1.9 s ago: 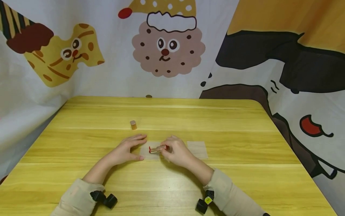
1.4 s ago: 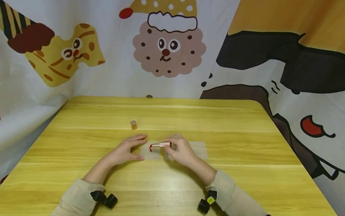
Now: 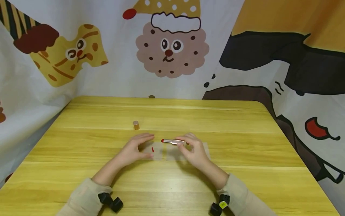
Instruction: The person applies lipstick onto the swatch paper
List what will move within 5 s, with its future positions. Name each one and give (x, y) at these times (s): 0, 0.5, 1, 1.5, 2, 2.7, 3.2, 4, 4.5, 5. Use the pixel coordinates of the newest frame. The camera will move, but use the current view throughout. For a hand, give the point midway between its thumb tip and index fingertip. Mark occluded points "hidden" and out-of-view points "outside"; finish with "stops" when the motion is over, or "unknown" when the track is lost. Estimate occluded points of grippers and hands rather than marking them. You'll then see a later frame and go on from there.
red lipstick tube: (173, 142) (181, 141) (187, 141) (193, 142) (194, 144) (189, 144) (185, 145) (184, 146) stops
left hand: (154, 146) (161, 147) (166, 149) (172, 149) stops
right hand: (177, 143) (185, 142) (191, 143) (198, 145) (198, 146) (193, 145) (188, 146) (187, 147) stops

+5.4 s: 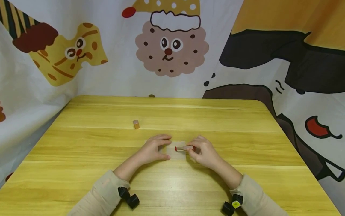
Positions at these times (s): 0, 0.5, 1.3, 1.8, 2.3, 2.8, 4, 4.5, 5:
red lipstick tube: (184, 148) (186, 150) (189, 145) (192, 144) (196, 142) (205, 141) (213, 144) stops
right hand: (187, 149) (189, 151) (193, 147) (196, 146) (201, 144) (210, 144) (217, 145) stops

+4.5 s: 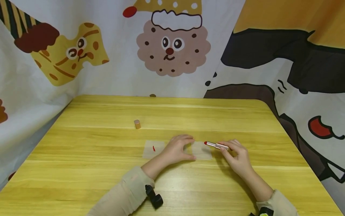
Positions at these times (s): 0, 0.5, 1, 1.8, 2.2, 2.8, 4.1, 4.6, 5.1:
red lipstick tube: (216, 145) (215, 146) (212, 147) (210, 148) (209, 148) (211, 150) (213, 152) (214, 150) (216, 145)
right hand: (221, 147) (220, 148) (216, 149) (214, 150) (213, 150) (215, 151) (217, 153) (218, 151) (221, 147)

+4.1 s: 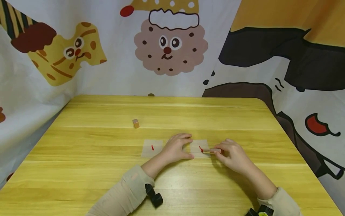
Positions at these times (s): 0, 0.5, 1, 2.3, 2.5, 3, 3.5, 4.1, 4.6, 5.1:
red lipstick tube: (211, 151) (212, 148) (214, 143) (213, 131) (211, 129) (206, 126) (201, 124) (192, 125) stops
right hand: (215, 152) (217, 149) (219, 145) (217, 134) (214, 132) (209, 128) (203, 125) (195, 126) (195, 127) (194, 129)

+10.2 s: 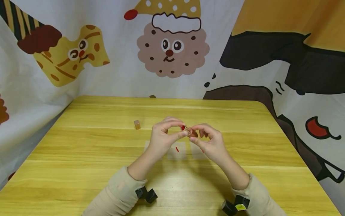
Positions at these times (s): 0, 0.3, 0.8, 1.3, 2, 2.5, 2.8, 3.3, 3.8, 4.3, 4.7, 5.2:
left hand: (188, 130) (188, 130) (188, 130) (188, 129) (169, 113) (150, 104) (145, 106) (138, 108) (137, 115) (138, 121) stops

